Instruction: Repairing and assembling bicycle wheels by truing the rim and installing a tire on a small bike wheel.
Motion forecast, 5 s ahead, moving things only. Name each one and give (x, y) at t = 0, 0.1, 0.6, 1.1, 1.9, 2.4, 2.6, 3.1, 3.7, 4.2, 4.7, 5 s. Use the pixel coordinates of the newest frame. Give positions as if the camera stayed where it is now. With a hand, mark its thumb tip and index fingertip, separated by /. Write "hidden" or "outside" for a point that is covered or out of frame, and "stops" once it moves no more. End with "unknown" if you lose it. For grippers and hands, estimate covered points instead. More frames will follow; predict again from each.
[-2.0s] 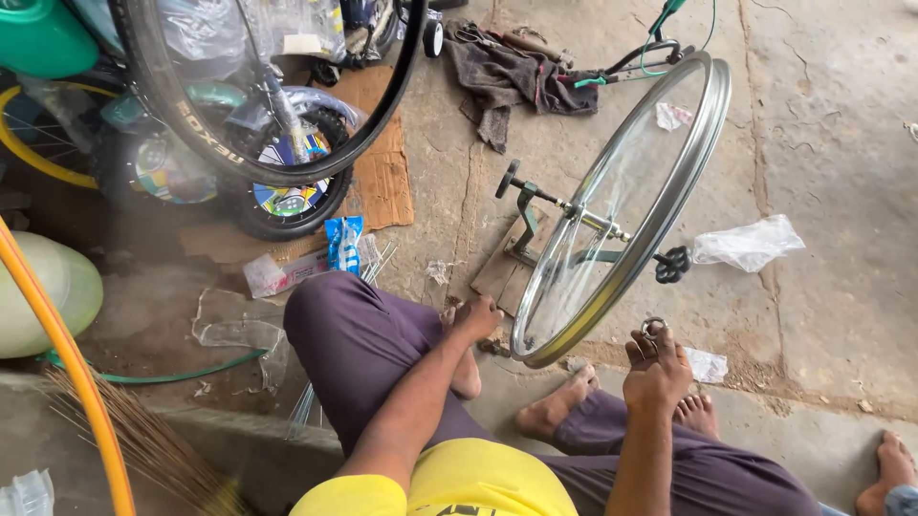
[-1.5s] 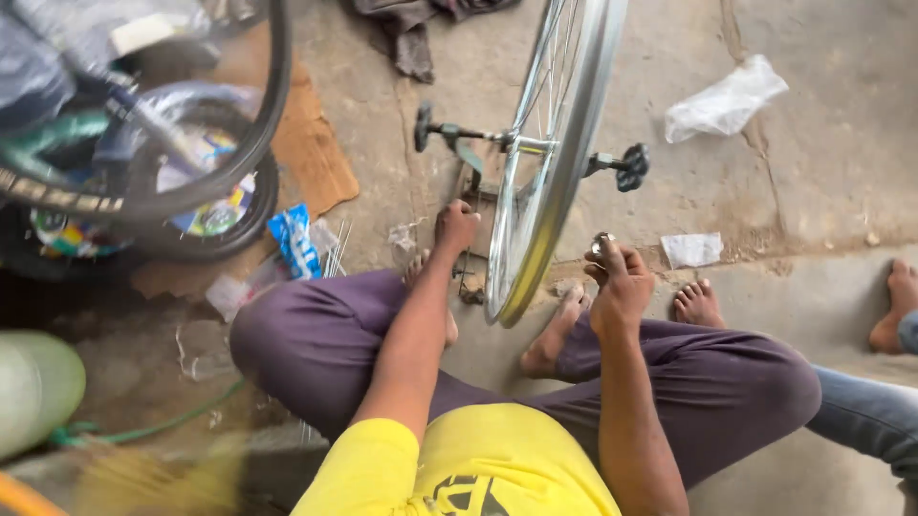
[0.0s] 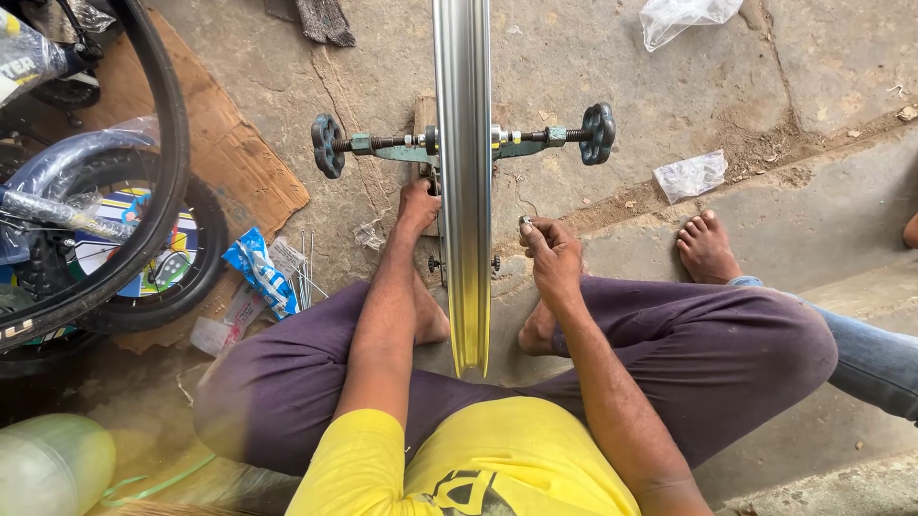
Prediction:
small round metal spoke wrench: (525, 224) (524, 223) (524, 223) (525, 221) (520, 227) (519, 233) (519, 235) (517, 236) (516, 240) hidden hidden hidden
left hand: (437, 200)/(437, 188) (436, 199)/(438, 192) (443, 196)/(441, 195) (437, 198)/(442, 190) (439, 198)/(442, 190) (441, 197)/(441, 192) (437, 199)/(434, 185) (436, 199)/(436, 187) (441, 199)/(444, 195) (400, 212)/(390, 205) (440, 326)/(429, 317) (460, 336)/(458, 319)
right hand: (526, 226)/(524, 227) (525, 226)/(523, 227) (525, 226)/(524, 226) (525, 225)/(523, 224) (528, 224)/(526, 220) (528, 224)/(526, 220) (528, 226)/(525, 219) (525, 226)/(523, 220) (520, 225)/(520, 218) (498, 208)/(505, 200) (490, 204)/(496, 202) (487, 199)/(496, 197)

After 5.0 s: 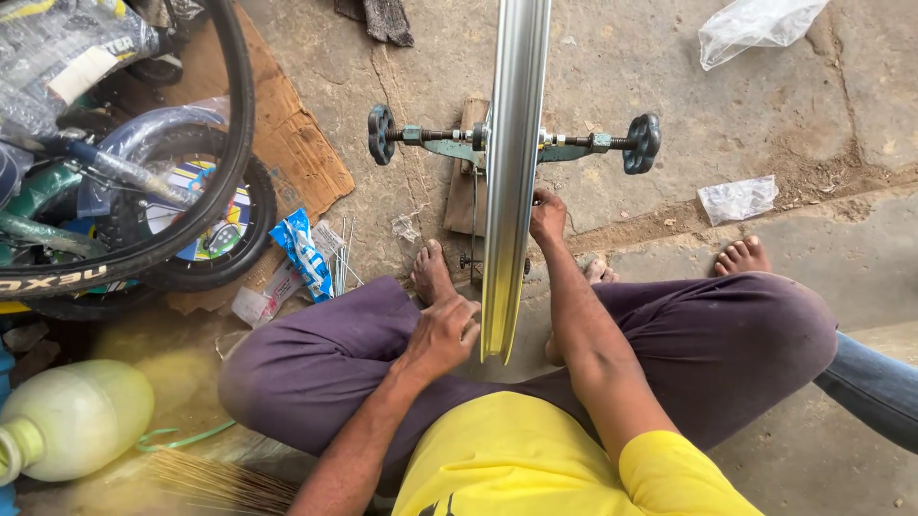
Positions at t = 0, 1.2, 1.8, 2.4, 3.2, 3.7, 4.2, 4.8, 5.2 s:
right hand: (518, 198)/(527, 197) (536, 193)/(530, 199) (532, 193)/(530, 191) (535, 190)/(530, 200) (535, 194)/(534, 194) (538, 191)/(533, 200) (532, 199)/(534, 194) stops

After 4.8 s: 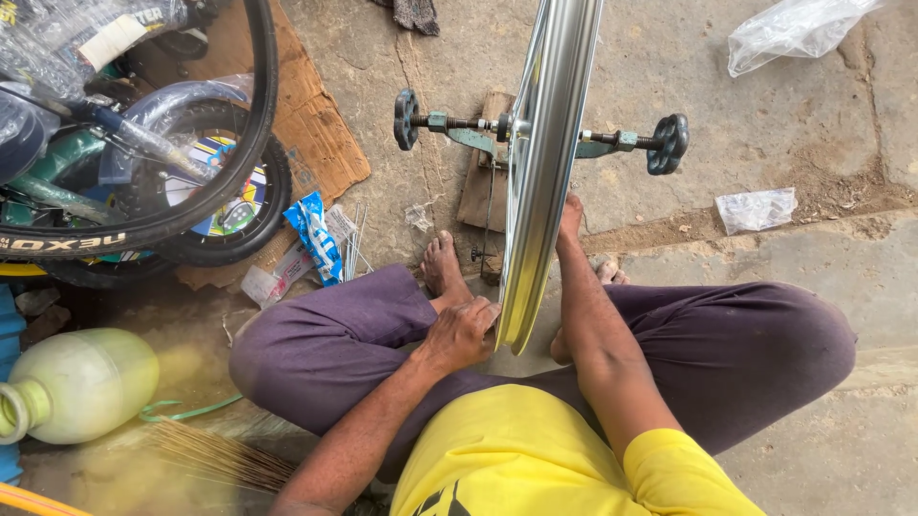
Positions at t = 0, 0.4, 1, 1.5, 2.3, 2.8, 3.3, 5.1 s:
silver spoked bicycle wheel: (545, 165) (545, 165) (545, 165) (536, 161) (501, 153) (525, 95) (524, 129) hidden
left hand: (490, 333)/(496, 308) (493, 328)/(497, 307) (506, 360)/(492, 327) (507, 352)/(492, 346) (506, 359)/(488, 354) (538, 296)/(540, 293) (546, 255)/(542, 263) unknown
right hand: (554, 199)/(550, 195) (556, 200)/(552, 197) (556, 195)/(550, 194) (539, 190)/(544, 194) (639, 178)/(649, 169) (637, 169)/(636, 165) (565, 273)/(565, 268) (716, 115)/(718, 117)

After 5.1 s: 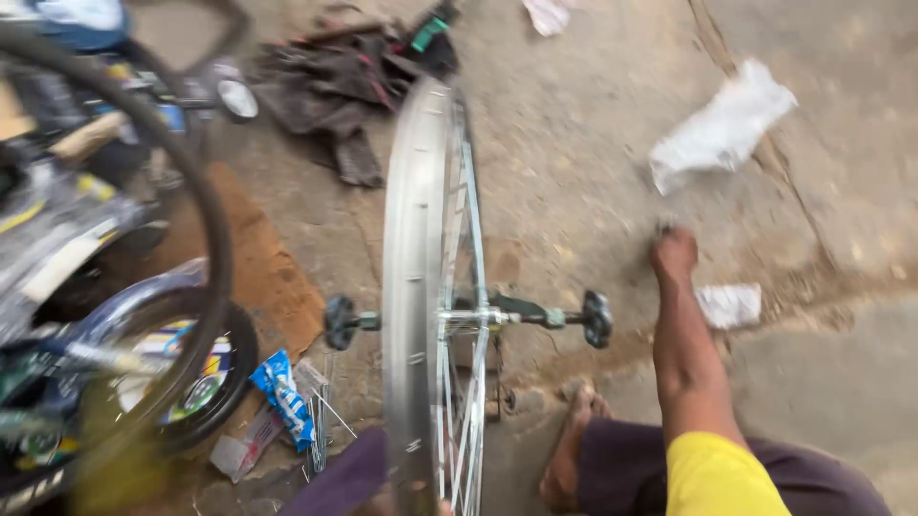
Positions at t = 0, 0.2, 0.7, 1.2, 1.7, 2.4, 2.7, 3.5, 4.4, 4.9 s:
silver spoked bicycle wheel: hidden (461, 321) (470, 439) (472, 443) (471, 456) (467, 445) (471, 447) (472, 453) (475, 433) (475, 424)
small round metal spoke wrench: hidden (660, 258) (736, 435) hidden hidden hidden hidden hidden outside hidden
right hand: (660, 233)/(663, 232) (656, 259)/(662, 259) (734, 451)/(756, 416) (478, 493)/(473, 474) outside/(447, 492) outside outside/(460, 515) outside outside (486, 490)/(473, 481)

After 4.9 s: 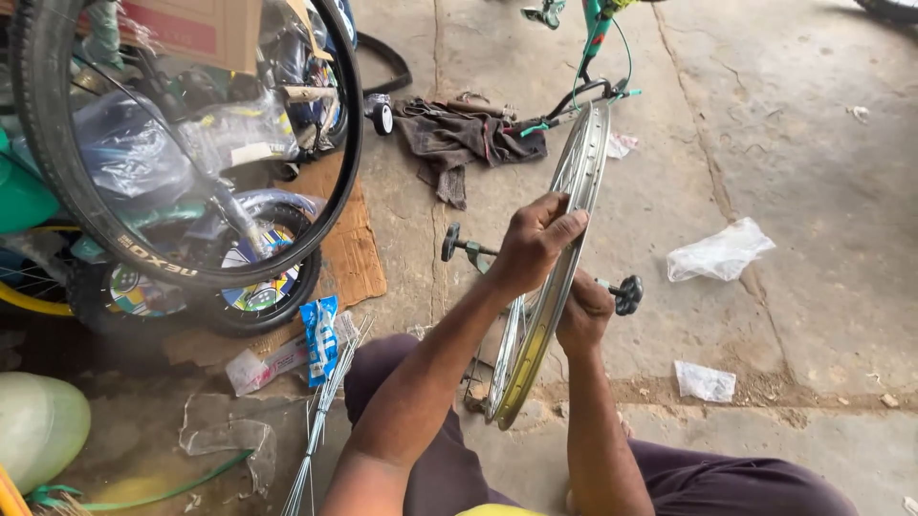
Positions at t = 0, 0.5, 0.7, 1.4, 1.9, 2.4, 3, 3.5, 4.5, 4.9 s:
silver spoked bicycle wheel: (552, 262) (554, 262) (556, 261) (558, 263) (556, 271) (553, 260) (558, 261) (558, 261) (558, 261) (558, 243)
left hand: (580, 215)/(582, 223) (582, 223)/(575, 232) (583, 228)/(574, 241) (584, 213)/(574, 230) (593, 183)/(571, 207) (515, 325)/(524, 315) (477, 361)/(473, 363) (477, 349)/(475, 348) (517, 343)/(497, 285) (560, 351)/(532, 280)
right hand: (559, 280)/(555, 270) (555, 314)/(545, 280) (565, 318)/(544, 300) (547, 296)/(558, 290) (610, 269)/(618, 266) (595, 257)/(599, 258) (600, 261)/(604, 257) (597, 263)/(595, 259) (682, 260)/(668, 257) (617, 271)/(613, 272)

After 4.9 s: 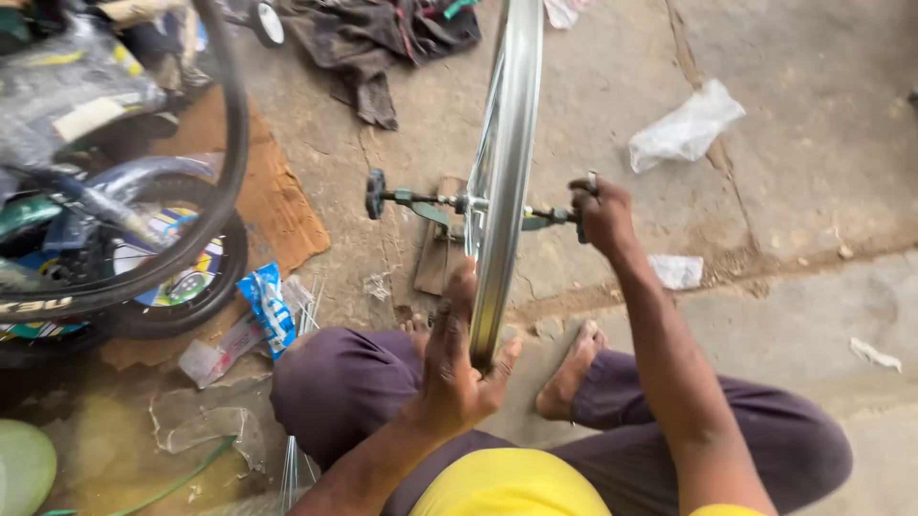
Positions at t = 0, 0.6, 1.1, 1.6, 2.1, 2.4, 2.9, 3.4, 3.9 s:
silver spoked bicycle wheel: (501, 186) (495, 205) (495, 205) (495, 205) (495, 205) (495, 205) (495, 205) (495, 205) (482, 216)
small round metal spoke wrench: (591, 183) (586, 179) (571, 183) (590, 188) (589, 216) (569, 182) (592, 182) (588, 207) (570, 239)
truing stand screw knob: (584, 219) (586, 218) (585, 219) (586, 210) (584, 215) (586, 215) (594, 214) (585, 218) (566, 230)
left hand: (516, 342)/(465, 280) (406, 266)/(400, 233) (406, 174)/(397, 167) (404, 142)/(403, 152) (411, 167)/(407, 172) (383, 135)/(382, 157) (409, 168)/(412, 165) (451, 225)/(439, 214) (459, 294)/(456, 279)
right hand: (577, 191)/(572, 192) (575, 196)/(566, 192) (567, 190)/(562, 195) (581, 188)/(575, 181) (578, 208)/(576, 199) (564, 188)/(568, 199) (579, 185)/(587, 188) (566, 203)/(573, 206) (553, 222)/(557, 217)

